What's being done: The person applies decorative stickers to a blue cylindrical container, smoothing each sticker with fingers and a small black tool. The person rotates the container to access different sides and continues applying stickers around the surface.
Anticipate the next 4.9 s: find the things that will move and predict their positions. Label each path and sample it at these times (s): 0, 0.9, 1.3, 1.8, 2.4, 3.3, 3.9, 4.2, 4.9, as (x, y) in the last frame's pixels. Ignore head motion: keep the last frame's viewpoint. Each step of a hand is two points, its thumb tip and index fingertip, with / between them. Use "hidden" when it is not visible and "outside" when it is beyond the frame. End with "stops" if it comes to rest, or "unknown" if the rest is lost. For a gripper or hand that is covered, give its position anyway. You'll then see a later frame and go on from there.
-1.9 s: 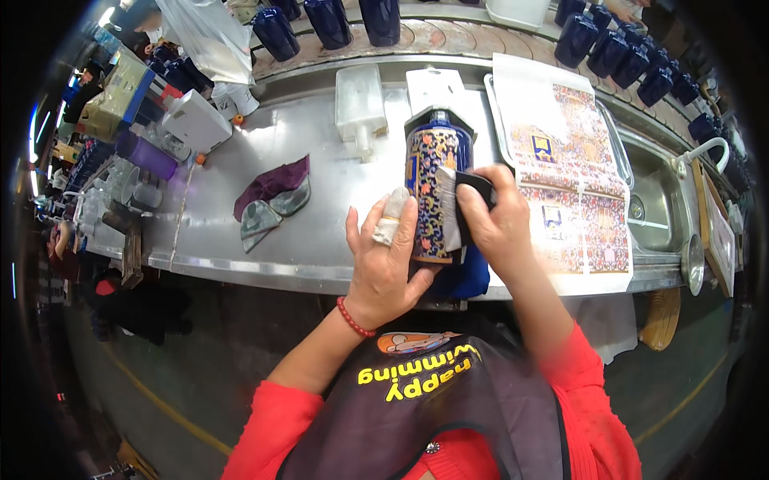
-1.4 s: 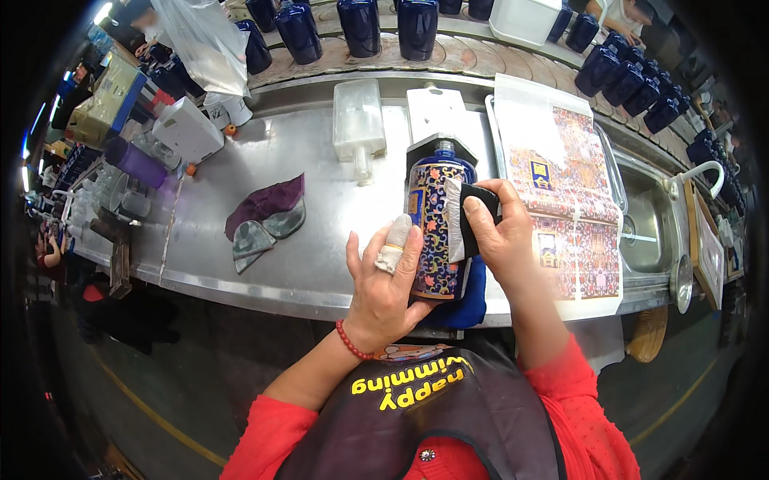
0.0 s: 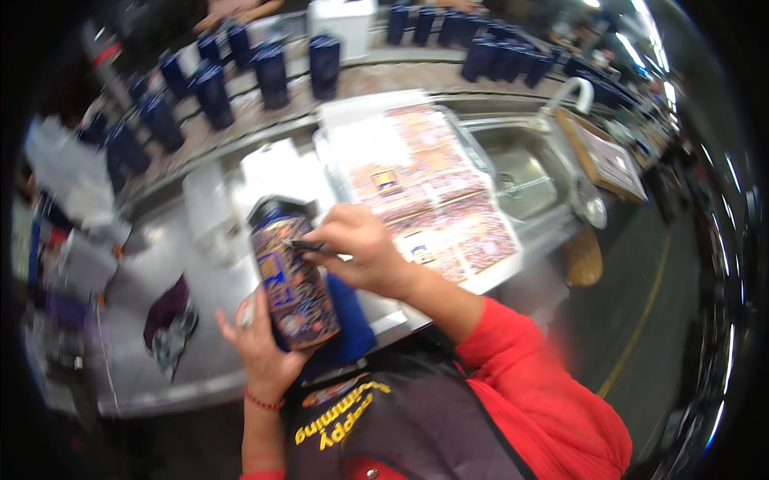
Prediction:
dark blue ceramic bottle: (294, 278) (299, 275) (299, 276) (300, 276) (296, 280) (295, 278) (298, 280) (295, 283) (291, 297)
small black squeegee: (310, 246) (325, 277) (343, 368) (358, 344) (352, 293) (304, 235) (366, 249) hidden hidden
left hand: (325, 339)/(259, 289) (333, 336)/(266, 287) (336, 338)/(265, 287) (333, 340)/(266, 287) (317, 333)/(266, 289) (325, 335)/(268, 293) (322, 340)/(268, 294) (323, 345)/(268, 300) (322, 349)/(263, 308)
right hand: (319, 264)/(313, 250) (329, 294)/(323, 277) (360, 364)/(338, 367) (368, 350)/(352, 339) (350, 289)/(345, 263) (297, 225)/(293, 207) (371, 254)/(348, 241) (436, 130)/(432, 120) (431, 102)/(436, 97)

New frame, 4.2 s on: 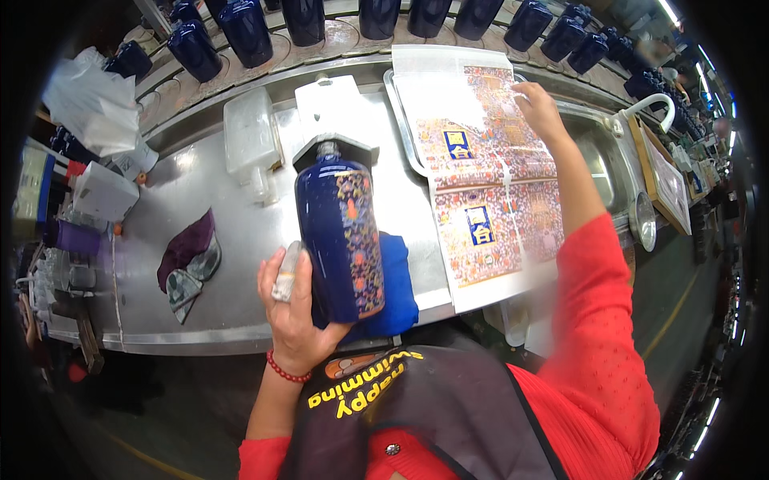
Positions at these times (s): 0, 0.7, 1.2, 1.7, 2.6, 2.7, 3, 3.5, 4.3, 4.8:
dark blue ceramic bottle: (340, 238) (332, 252) (348, 237) (347, 233) (319, 313) (319, 313) (319, 313) (319, 313) (310, 248) (298, 274)
floral decal with gold characters: (495, 96) (499, 82) (502, 67) (459, 123) (393, 426) (387, 422) (345, 324) (341, 255) (338, 246) (331, 253)
left hand: (357, 310)/(306, 254) (354, 313)/(298, 263) (367, 313)/(311, 252) (371, 310)/(309, 246) (376, 320)/(364, 296) (361, 328)/(348, 307) (316, 251)/(306, 252) (309, 195)/(303, 207) (336, 253)/(308, 192) (336, 290)/(299, 192)
right hand: (515, 97)/(513, 86) (511, 66)/(516, 62) (521, 43)/(527, 46) (489, 100)/(496, 101) (459, 283)/(485, 270) (456, 299)/(481, 283) (389, 233)/(407, 222) (373, 180)/(391, 185) (369, 241)/(373, 179) (377, 270)/(374, 179)

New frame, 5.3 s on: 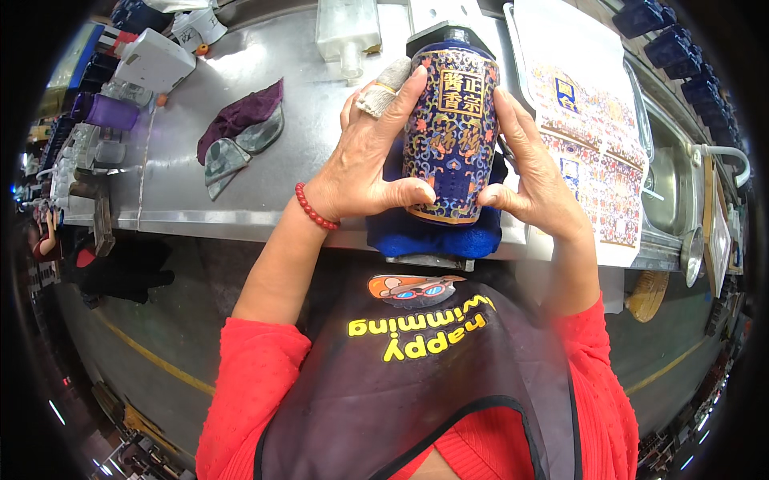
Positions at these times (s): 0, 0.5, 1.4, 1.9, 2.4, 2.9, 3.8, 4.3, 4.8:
dark blue ceramic bottle: (449, 132) (457, 113) (430, 125) (404, 125) (397, 111) (392, 107) (418, 112) (425, 127) (441, 115)
small black squeegee: hidden hidden hidden hidden hidden hidden (514, 156) (511, 189) (524, 191)
floral decal with gold characters: (449, 137) (451, 134) (469, 134) (474, 134) (473, 129) (471, 126) (475, 134) (470, 134) (455, 134)
left hand: (434, 205)/(422, 76) (430, 206)/(419, 76) (436, 217)/(396, 140) (455, 231)/(406, 134) (471, 206)/(440, 119) (467, 204)/(431, 114) (460, 229)/(415, 127) (457, 224)/(408, 122) (434, 192)/(417, 92)
right hand: (472, 212)/(492, 92) (470, 218)/(493, 92) (481, 229)/(519, 122) (498, 171)/(522, 91) (479, 158)/(497, 81) (476, 164)/(495, 79) (493, 168)/(526, 93) (472, 230)/(505, 126) (476, 213)/(500, 126)

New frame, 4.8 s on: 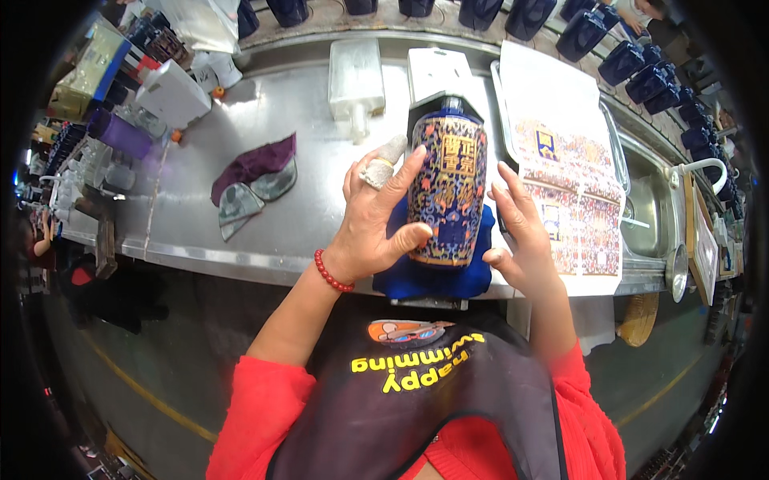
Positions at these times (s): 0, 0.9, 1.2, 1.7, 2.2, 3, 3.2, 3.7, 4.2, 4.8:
small black squeegee: (508, 236) (492, 223) (494, 221) (493, 220) (494, 221) (494, 207) (492, 207) (490, 208) (448, 273) (436, 210)
left hand: (433, 242)/(419, 155) (427, 249)/(422, 143) (424, 253)/(425, 141) (422, 253)/(427, 140) (420, 255)/(424, 141) (421, 259)/(413, 132) unknown
right hand: (468, 258)/(487, 183) (460, 262)/(479, 170) (460, 266)/(478, 165) (461, 258)/(476, 166) (461, 261)/(475, 167) (463, 264)/(483, 148) (463, 263)/(482, 146) (467, 265)/(486, 148) (463, 258)/(472, 252) (454, 219)/(469, 214)

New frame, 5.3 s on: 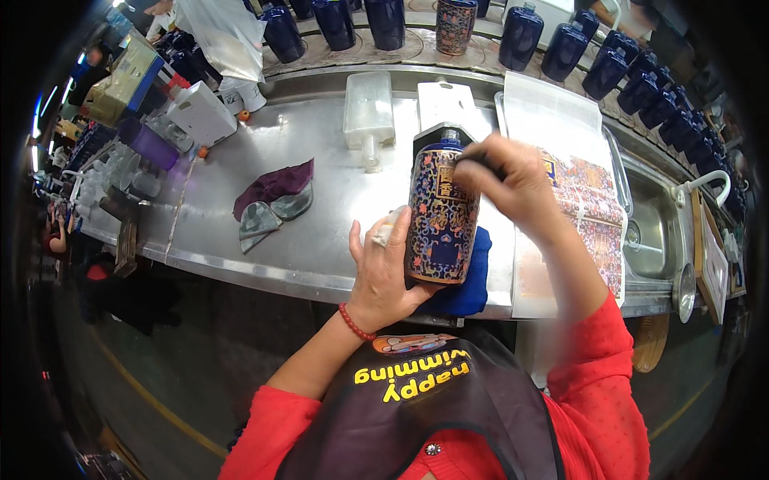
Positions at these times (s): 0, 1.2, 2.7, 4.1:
small black squeegee: (478, 163) (496, 274) hidden hidden
floral decal with gold characters: (447, 217) (420, 213) (426, 213) (428, 205)
left hand: (442, 283)/(404, 210) (435, 282)/(399, 206) (443, 228)/(433, 166) (450, 220)/(433, 151)
right hand: (453, 210)/(455, 201) (478, 271)/(485, 228) (456, 230)/(471, 173) (457, 217)/(468, 162)

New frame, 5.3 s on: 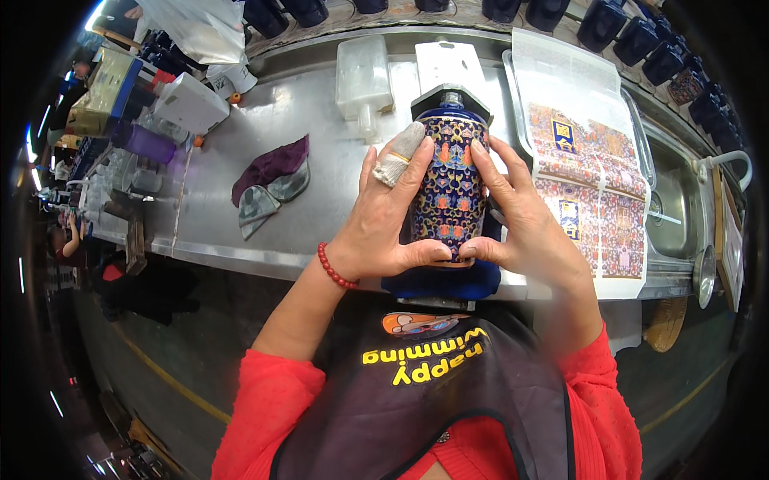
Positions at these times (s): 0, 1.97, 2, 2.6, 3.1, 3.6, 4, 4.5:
small black squeegee: (497, 216) (433, 280) (435, 295) (443, 293) (457, 284) (460, 243) (449, 294) (495, 238)
floral decal with gold characters: (427, 192) (429, 186) (429, 188) (429, 187) (440, 190) (440, 190) (443, 190) (449, 191)
left hand: (450, 262)/(430, 144) (437, 265)/(404, 200) (440, 263)/(405, 196) (449, 257)/(410, 184) (457, 260)/(409, 175) (457, 263)/(408, 169) (456, 267)/(409, 169) (428, 254)/(406, 171)
right hand: (459, 259)/(472, 149) (468, 202)/(456, 193) (469, 212)/(457, 204) (462, 239)/(457, 234) (486, 286)/(473, 280) (482, 259)/(472, 249) (470, 254)/(459, 243) (500, 253)/(502, 235)

